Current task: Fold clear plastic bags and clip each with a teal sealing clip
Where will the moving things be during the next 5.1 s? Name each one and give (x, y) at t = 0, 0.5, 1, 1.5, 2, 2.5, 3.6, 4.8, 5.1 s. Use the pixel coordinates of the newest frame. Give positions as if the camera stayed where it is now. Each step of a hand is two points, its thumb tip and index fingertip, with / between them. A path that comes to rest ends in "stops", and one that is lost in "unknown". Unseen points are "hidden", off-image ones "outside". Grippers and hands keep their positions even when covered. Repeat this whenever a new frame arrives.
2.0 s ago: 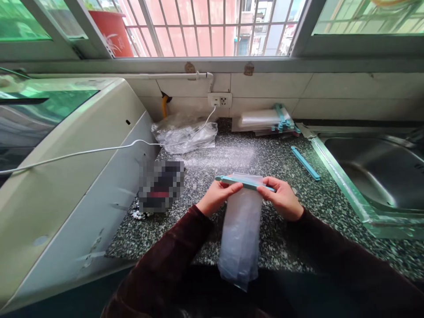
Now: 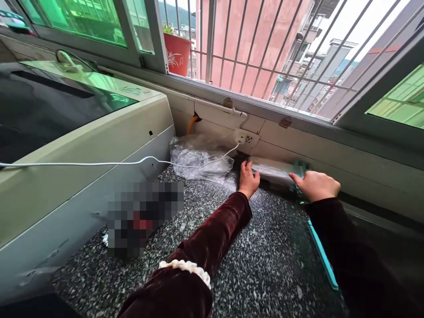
clear plastic bag: (202, 161) (190, 161) (197, 156) (249, 217) (240, 259) (220, 298) outside (218, 246) (219, 244)
left hand: (257, 172)/(253, 161) (211, 183)/(207, 169) (206, 176)/(207, 167) unknown
right hand: (288, 174)/(300, 182) (205, 158)/(207, 155) (216, 148)/(219, 152) (288, 267)/(281, 267) (317, 292)/(307, 276) (241, 262)/(229, 258) outside (255, 284)/(256, 282) (250, 272)/(251, 269)

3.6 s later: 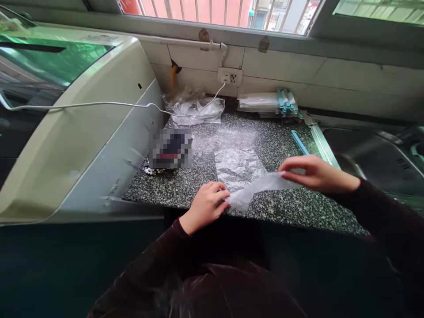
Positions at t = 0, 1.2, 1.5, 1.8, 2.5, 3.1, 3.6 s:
clear plastic bag: (244, 179) (228, 155) (228, 156) (232, 158) (233, 162) (237, 165) (237, 165)
left hand: (227, 200)/(230, 197) (214, 169)/(213, 177) (214, 170)/(214, 178) (215, 171)/(213, 179) (219, 176)/(214, 183) (219, 165)/(219, 155) (211, 157)/(211, 152)
right hand: (280, 177)/(280, 180) (258, 169)/(259, 170) (253, 164)/(254, 164) (258, 167)/(261, 171) (254, 170)/(252, 171) (256, 164)/(254, 162) (253, 149)/(252, 151)

